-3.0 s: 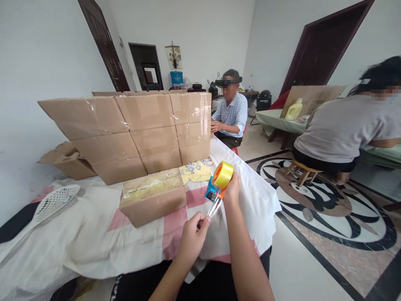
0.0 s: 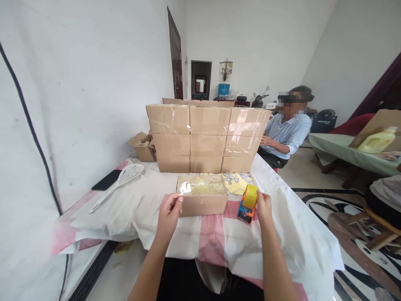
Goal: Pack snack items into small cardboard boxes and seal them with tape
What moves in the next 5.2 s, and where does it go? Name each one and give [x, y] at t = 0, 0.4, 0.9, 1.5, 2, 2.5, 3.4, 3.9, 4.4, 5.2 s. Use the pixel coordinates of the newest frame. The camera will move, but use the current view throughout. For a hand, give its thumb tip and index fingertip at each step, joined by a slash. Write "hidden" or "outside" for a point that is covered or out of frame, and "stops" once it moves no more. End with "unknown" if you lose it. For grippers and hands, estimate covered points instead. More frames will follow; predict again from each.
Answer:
small taped cardboard box: [202, 194] [202, 194] [202, 194] [202, 194] [202, 194] [198, 190] [198, 190] [196, 190] [195, 190] [192, 190]
strip of clear tape: [186, 188] [195, 195] [193, 209] [176, 169] [184, 181] [191, 178] stops
left hand: [181, 197]/[183, 198] [187, 202]/[190, 203] [187, 208]/[190, 210] [155, 163]/[162, 167] [173, 185]/[183, 185] [177, 191]/[182, 191] [173, 190]/[178, 186] [174, 189]/[179, 187] [173, 189]/[178, 187] [170, 189]/[176, 188]

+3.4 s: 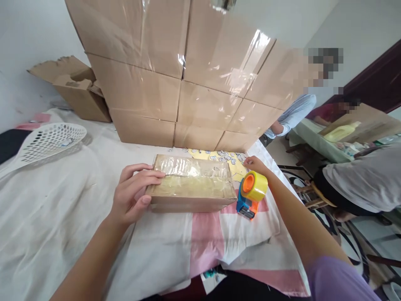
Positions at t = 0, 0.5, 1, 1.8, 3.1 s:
small taped cardboard box: [191, 183] [187, 183] [184, 182] [178, 183] hidden
right hand: [244, 165]/[244, 165] [243, 166]/[245, 166] [244, 169]/[244, 167] [232, 163]/[230, 161] [234, 183]/[234, 188]

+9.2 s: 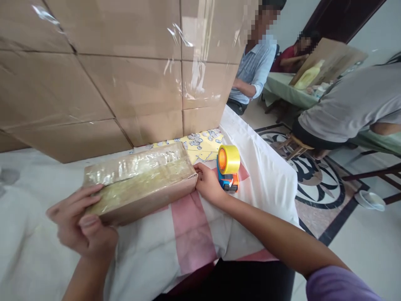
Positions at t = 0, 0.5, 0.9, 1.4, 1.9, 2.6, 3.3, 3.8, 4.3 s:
right hand: [193, 178]/[189, 172] [218, 128]/[211, 125] [216, 137]/[209, 135] [220, 130]/[221, 129] [222, 129]/[224, 129] [216, 137]/[212, 133] [218, 136]/[216, 132] [217, 135]/[216, 134] [219, 129]/[217, 132]

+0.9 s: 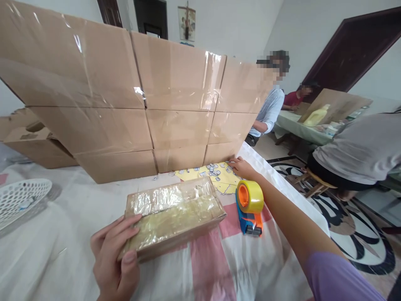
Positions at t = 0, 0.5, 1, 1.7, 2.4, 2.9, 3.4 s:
right hand: [234, 169]/[226, 166] [239, 164]/[239, 163] [243, 165]/[244, 164] [233, 169]/[229, 165] [235, 168]/[232, 164] [234, 167]/[233, 166] [236, 162]/[234, 164]

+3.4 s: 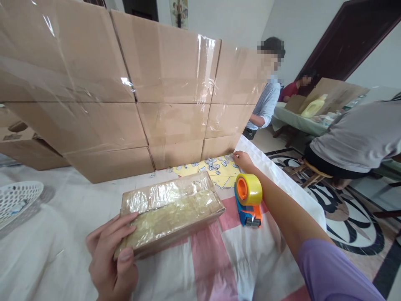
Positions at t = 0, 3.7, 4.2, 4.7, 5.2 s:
right hand: [235, 155]/[233, 157] [207, 239]/[203, 206] [208, 239]/[208, 218] [210, 236]/[207, 214] [203, 243]/[201, 207]

